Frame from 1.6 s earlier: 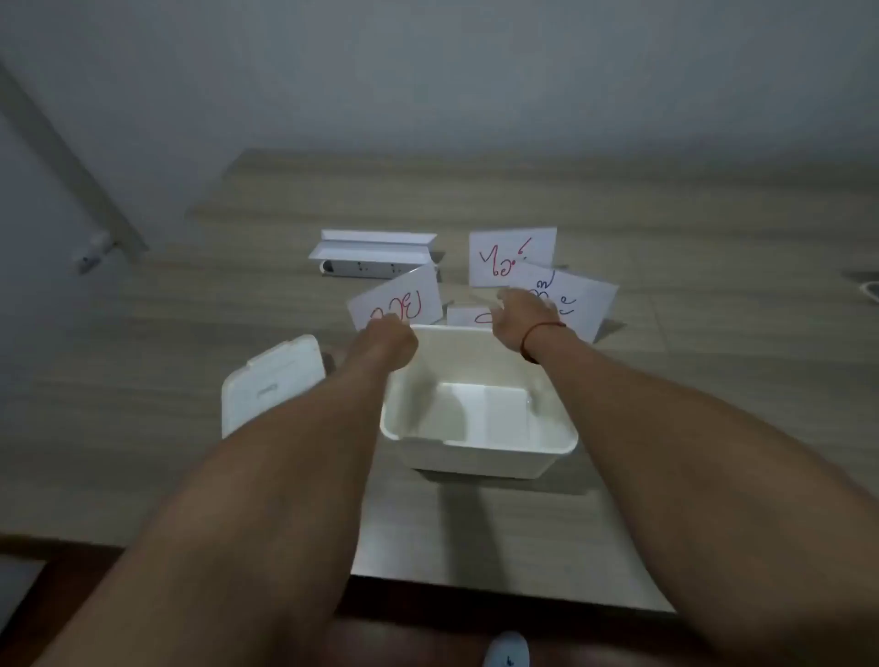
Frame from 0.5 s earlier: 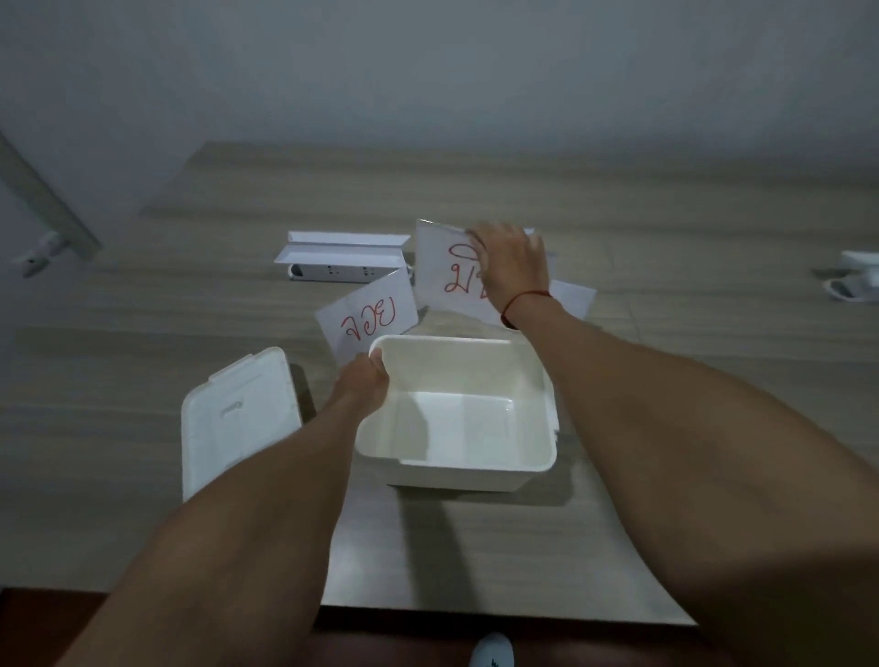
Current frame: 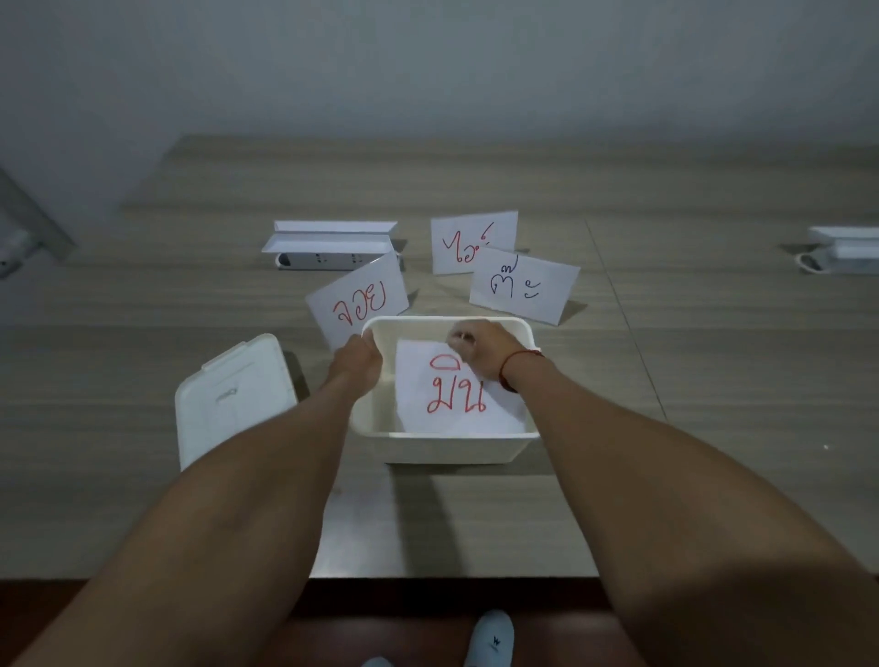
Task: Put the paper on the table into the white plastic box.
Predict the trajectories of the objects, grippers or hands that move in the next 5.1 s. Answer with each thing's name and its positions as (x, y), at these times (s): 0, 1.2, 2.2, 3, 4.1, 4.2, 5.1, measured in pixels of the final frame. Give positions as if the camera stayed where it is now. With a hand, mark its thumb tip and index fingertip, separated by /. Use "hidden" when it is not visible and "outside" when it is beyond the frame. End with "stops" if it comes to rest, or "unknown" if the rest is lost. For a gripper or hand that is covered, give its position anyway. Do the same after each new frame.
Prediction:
white plastic box: (446, 391) (436, 354) (436, 366) (440, 354) (445, 347) (446, 347) (439, 354)
paper card with red writing มิ้น: (457, 389) (439, 397) (438, 385) hidden hidden hidden hidden
paper card with red writing จอย: (358, 301) (369, 284) (427, 295) hidden hidden hidden hidden
paper card with blue writing: (522, 286) (522, 286) (522, 286) (522, 286) (515, 250) (516, 237) (446, 340)
left hand: (370, 328)/(369, 349) (345, 276)/(338, 278) (397, 260)/(393, 271) (368, 308)/(357, 303) (367, 299)/(354, 313) (367, 299)/(355, 312) (361, 308)/(358, 318)
right hand: (454, 342)/(451, 351) (452, 289)/(457, 294) (518, 342)/(524, 338) (525, 301)/(529, 309) (528, 242)/(518, 233) (529, 228)/(516, 208) (449, 291)/(448, 307)

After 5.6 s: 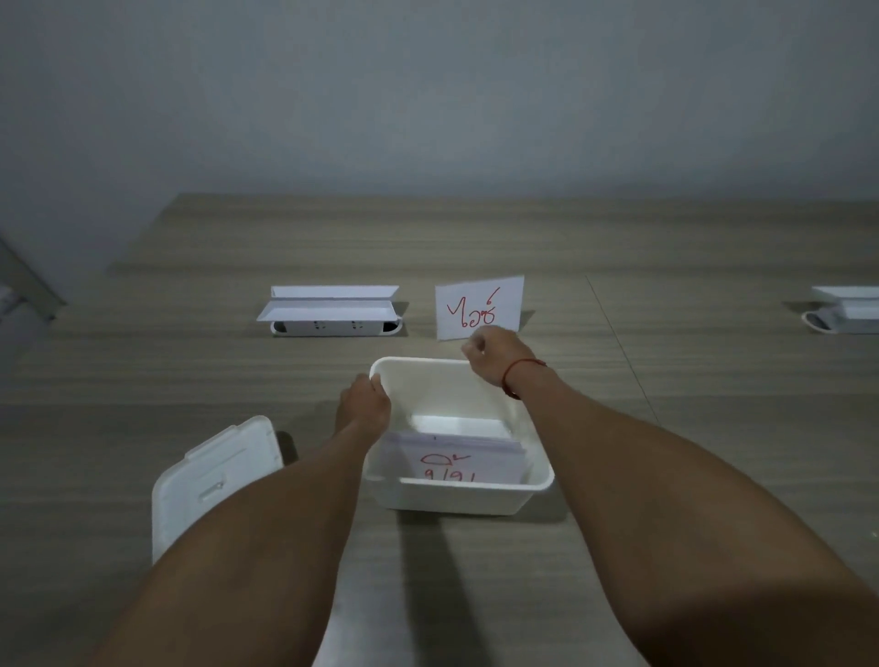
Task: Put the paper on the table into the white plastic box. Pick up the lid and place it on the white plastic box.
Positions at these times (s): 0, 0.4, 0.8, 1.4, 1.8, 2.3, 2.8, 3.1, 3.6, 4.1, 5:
white plastic box: (456, 433) (459, 371) (462, 349) (462, 351) (457, 357) (457, 359) (442, 388) (438, 405) stops
white plastic lid with handle: (216, 481) (216, 481) (216, 481) (216, 481) (216, 481) (216, 481) (216, 481) (216, 481) (227, 530) (200, 445) (316, 286)
paper card with red writing ไอซ์: (479, 307) (480, 296) (482, 295) (481, 252) (463, 349) hidden hidden hidden hidden hidden hidden
left hand: (372, 374)/(367, 387) (380, 326)/(377, 343) (386, 310)/(383, 327) (386, 330)/(383, 327) (382, 335)/(381, 334) (379, 342)/(378, 340) (363, 363)/(361, 359) (315, 362)/(299, 368) (157, 528)/(144, 554) (167, 448)/(160, 456) (258, 279)/(266, 292)
right hand: (468, 345)/(472, 356) (478, 302)/(477, 289) (479, 284)/(472, 281) (481, 211)/(465, 212) (458, 317)/(445, 320) (515, 326)/(527, 313) (508, 384)/(517, 377) (422, 334)/(443, 334) (252, 465)/(278, 448) (226, 351)/(264, 366) (382, 226)/(410, 241)

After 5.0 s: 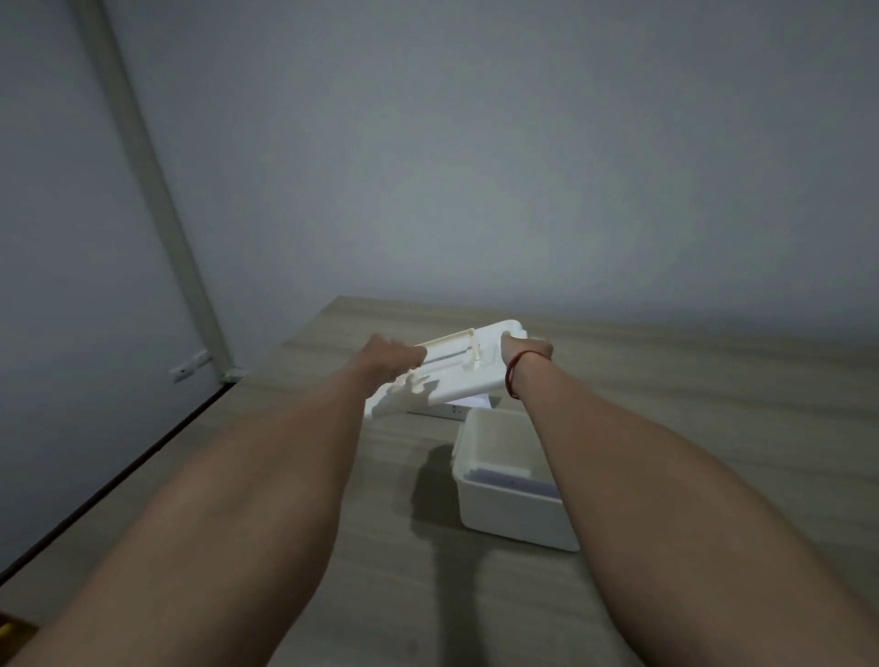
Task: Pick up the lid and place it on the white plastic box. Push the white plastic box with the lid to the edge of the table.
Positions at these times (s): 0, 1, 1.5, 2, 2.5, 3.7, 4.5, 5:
white plastic box: (515, 479) (515, 479) (515, 479) (515, 479) (515, 479) (530, 480) (534, 466) (533, 448)
white plastic lid with handle: (450, 367) (538, 415) (532, 444) (530, 452) (528, 451) (530, 449) (534, 436) (534, 421)
left hand: (420, 357)/(420, 367) (465, 402)/(448, 411) (466, 430)/(451, 443) (466, 436)/(452, 442) (476, 427)/(445, 444) (467, 424)/(457, 423) (499, 427)/(462, 418) (497, 411)/(463, 402)
right hand: (499, 333)/(515, 346) (601, 414)/(610, 426) (596, 444)/(604, 455) (591, 453)/(604, 465) (588, 444)/(598, 473) (598, 448)/(605, 450) (562, 436)/(607, 433) (565, 421)/(607, 422)

